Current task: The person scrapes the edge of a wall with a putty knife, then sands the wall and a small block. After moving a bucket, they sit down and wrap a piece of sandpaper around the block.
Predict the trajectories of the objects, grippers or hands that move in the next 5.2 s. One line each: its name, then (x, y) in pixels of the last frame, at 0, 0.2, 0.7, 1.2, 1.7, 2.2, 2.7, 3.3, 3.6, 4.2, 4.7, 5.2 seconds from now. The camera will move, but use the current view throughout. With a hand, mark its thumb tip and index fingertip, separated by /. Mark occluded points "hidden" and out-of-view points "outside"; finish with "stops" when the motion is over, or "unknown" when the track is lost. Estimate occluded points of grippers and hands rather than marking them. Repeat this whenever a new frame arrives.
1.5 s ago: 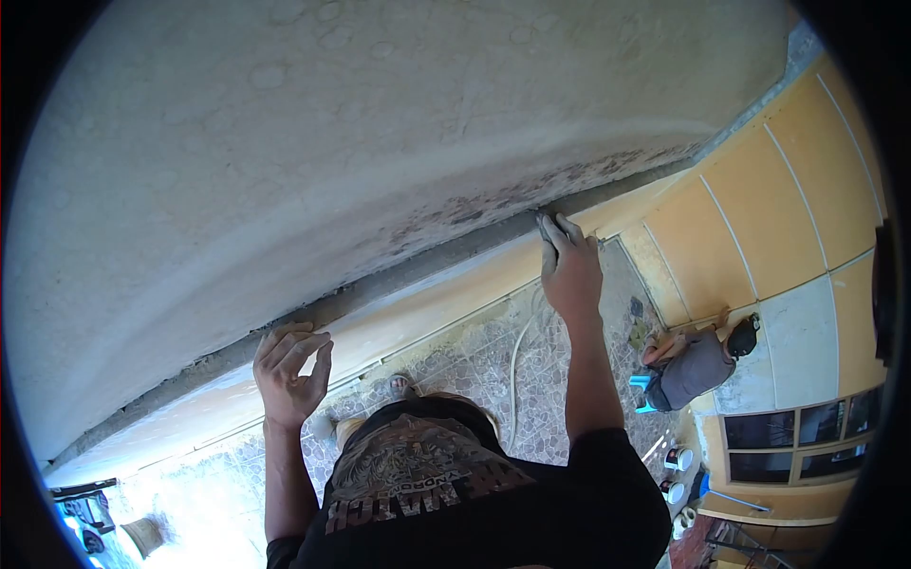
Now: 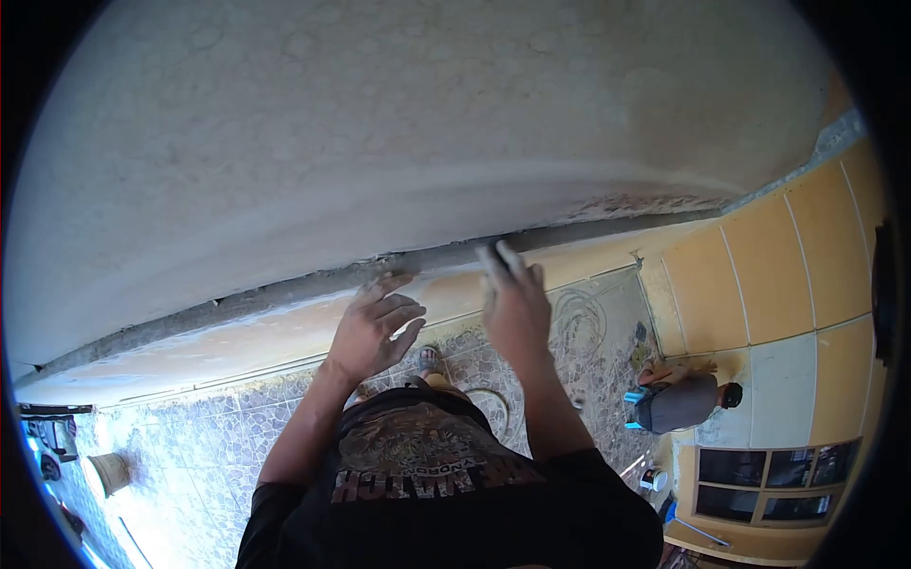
narrow metal putty knife: (498, 256) (514, 252) (404, 285) (327, 358) (129, 372) (121, 358) (100, 374) (101, 349) (93, 351) (105, 353) (110, 351) (75, 359)
left hand: (417, 323)/(419, 315) (388, 346)/(389, 336) (334, 374)/(328, 362) (282, 363)/(302, 326) (136, 375)/(115, 366) (132, 358)/(115, 345) (109, 379)/(96, 363) (117, 366)/(98, 345) (103, 378)/(95, 349) (115, 378)/(108, 350) (119, 380)/(110, 346) (84, 382)/(77, 357)
right hand: (489, 281)/(488, 248) (497, 281)/(498, 250) (399, 315)/(391, 280) (354, 329)/(314, 349) (337, 308)/(332, 268) (304, 304)/(305, 281) (294, 301)/(307, 274) (266, 296)/(282, 278) (265, 296)/(283, 272) (138, 362)/(129, 347) (128, 356)/(130, 345) (109, 343)/(108, 338)

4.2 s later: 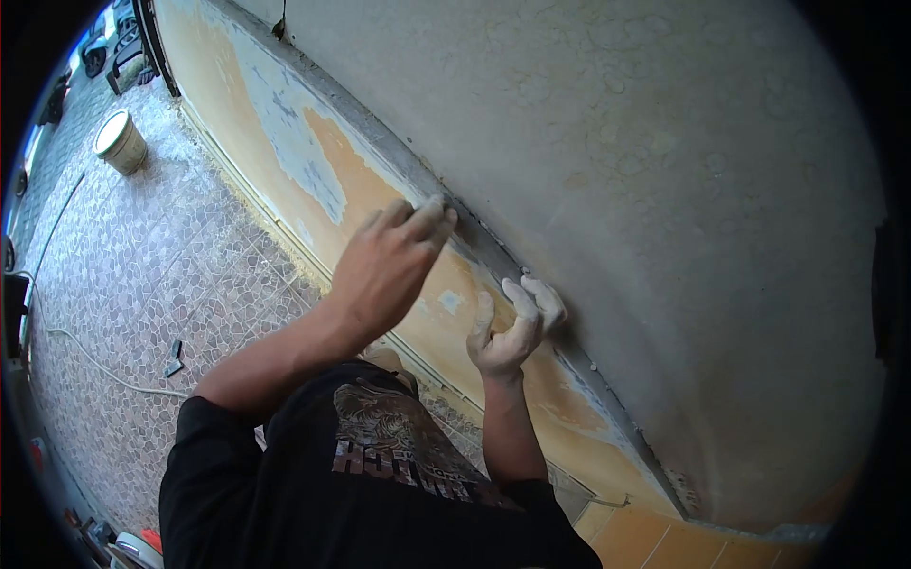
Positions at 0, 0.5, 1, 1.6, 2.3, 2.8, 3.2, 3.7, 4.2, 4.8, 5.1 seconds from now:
narrow metal putty knife: (441, 211) (455, 224) (363, 122) (367, 138) (330, 98) (327, 109) (312, 85) (302, 62) (330, 108) (323, 85) (295, 61)
left hand: (416, 240)/(445, 211) (419, 251)/(458, 220) (336, 152)/(368, 125) (334, 175)/(372, 146) (304, 131)/(334, 98) (301, 136)/(329, 102) (291, 115)/(320, 85) (280, 99)/(303, 67) (308, 146)/(335, 111) (295, 119)/(324, 90) (272, 91)/(298, 66)
right hand: (487, 293)/(511, 282) (468, 262)/(484, 261) (457, 212)/(468, 213) (414, 177)/(417, 176) (418, 172)/(419, 180) (417, 170)/(420, 178) stops

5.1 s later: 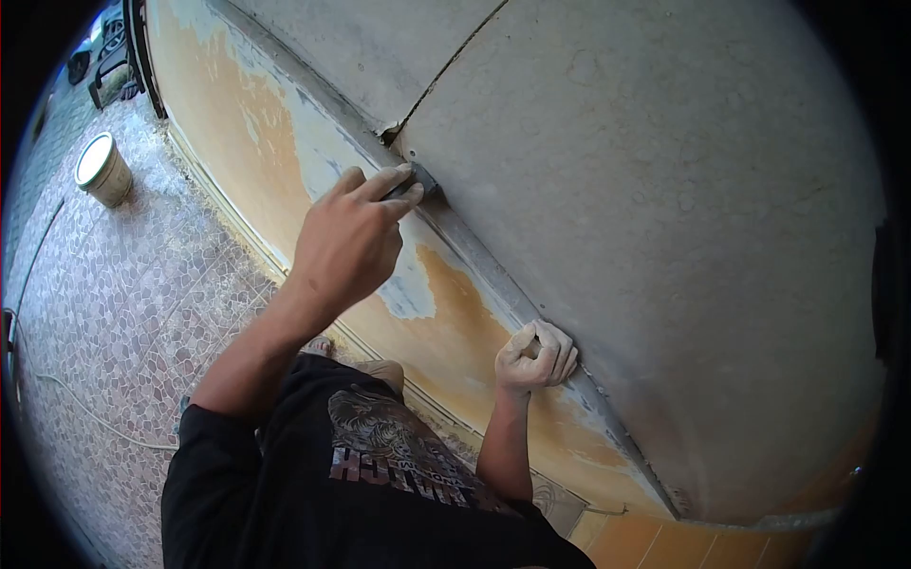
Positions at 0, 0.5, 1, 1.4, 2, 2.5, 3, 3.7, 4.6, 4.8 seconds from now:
narrow metal putty knife: (411, 184) (459, 248) (456, 250) (462, 234) (405, 170) (338, 139) (369, 148) (374, 144) (310, 80) (355, 133)
left hand: (385, 222)/(412, 188) (427, 291)/(461, 257) (429, 291)/(459, 258) (425, 270)/(456, 241) (369, 212)/(400, 177) (311, 176)/(342, 144) (336, 185)/(370, 156) (342, 180)/(371, 151) (291, 110)/(313, 87) (324, 164)/(354, 138)
right hand: (537, 320)/(536, 327) (534, 322)/(530, 331) (526, 325)/(528, 329) (522, 327)/(525, 331) (495, 269)/(497, 273) (395, 230)/(415, 196) (355, 200)/(408, 132) (371, 209)/(427, 148) (387, 214)/(399, 194) (388, 213)/(397, 191)

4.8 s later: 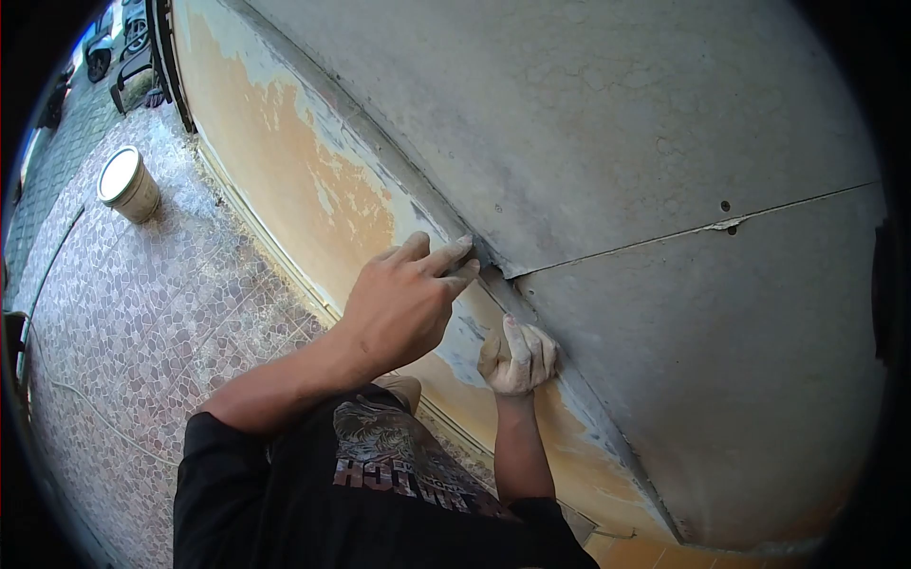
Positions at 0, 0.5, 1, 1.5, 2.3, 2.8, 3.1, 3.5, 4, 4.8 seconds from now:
narrow metal putty knife: (471, 256) (415, 183) (469, 267) (422, 189) (458, 237) (398, 159) (426, 196) (387, 148) (405, 189) (394, 166)
left hand: (440, 288)/(469, 261) (400, 228)/(420, 192) (433, 294)/(463, 268) (402, 232)/(423, 197) (432, 278)/(458, 249) (380, 193)/(394, 167) (396, 227)/(417, 207) (363, 179)/(379, 159) (373, 218)/(394, 197) (366, 197)/(383, 177)
right hand: (493, 329)/(507, 316) (493, 327)/(505, 316) (493, 326)/(501, 319) (488, 314)/(503, 301) (473, 311)/(482, 280) (477, 290)/(491, 271) (465, 271)/(483, 252) (452, 254)/(467, 236) (450, 246)/(461, 236) (453, 238)/(459, 233)

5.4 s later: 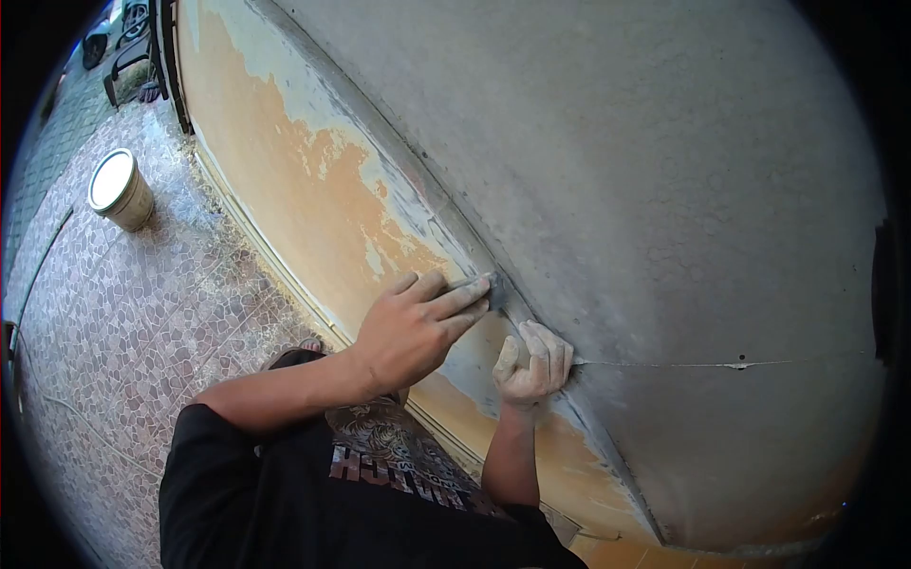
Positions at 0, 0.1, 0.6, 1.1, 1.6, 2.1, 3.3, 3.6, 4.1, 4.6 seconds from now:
narrow metal putty knife: (490, 293) (487, 287) (458, 229) (483, 273) (430, 195) (474, 257) (425, 173) (413, 162) (474, 265) (440, 198)
left hand: (456, 323)/(481, 303) (457, 315)/(477, 294) (434, 261)/(449, 238) (453, 300)/(476, 282) (417, 230)/(430, 205) (447, 286)/(463, 266) (410, 203)/(420, 180) (406, 203)/(418, 179) (445, 295)/(467, 280) (418, 230)/(435, 208)

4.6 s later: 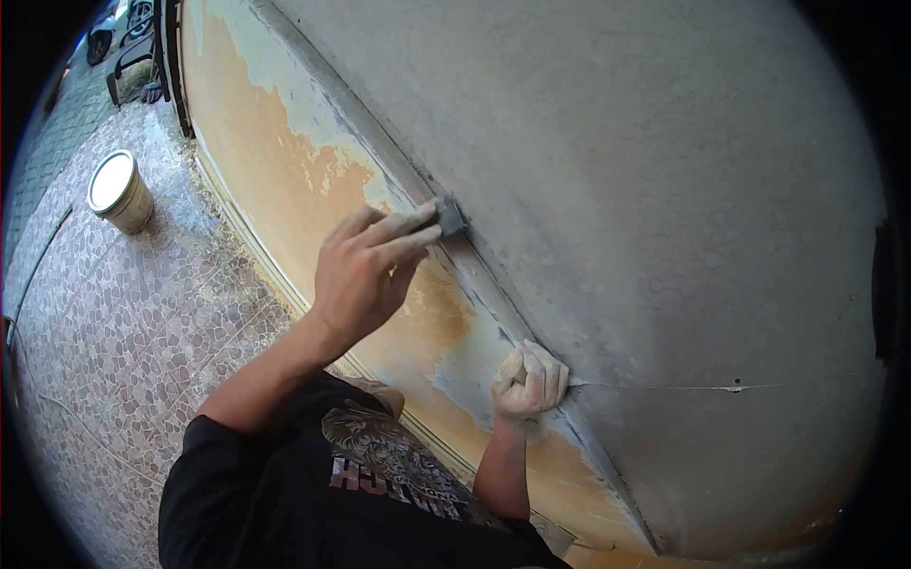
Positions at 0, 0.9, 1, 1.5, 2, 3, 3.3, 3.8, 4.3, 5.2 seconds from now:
narrow metal putty knife: (443, 219) (448, 269) (450, 243) (438, 212) (470, 285) (469, 269) (417, 198) (468, 255) (425, 188) (416, 203)
left hand: (420, 252)/(437, 229) (420, 300)/(443, 284) (421, 278)/(445, 256) (415, 245)/(429, 222) (442, 315)/(465, 298) (445, 305)/(463, 281) (403, 230)/(415, 206) (443, 289)/(459, 266) (399, 221)/(422, 195) (381, 233)/(412, 207)
right hand: (524, 348)/(523, 350) (523, 344)/(521, 346) (521, 344)/(520, 347) (523, 345)/(521, 347) (521, 345)/(520, 346) (506, 355)/(505, 357) (500, 362)/(499, 366) (501, 364)/(501, 365) (486, 279)/(488, 275) (484, 264)/(484, 266)

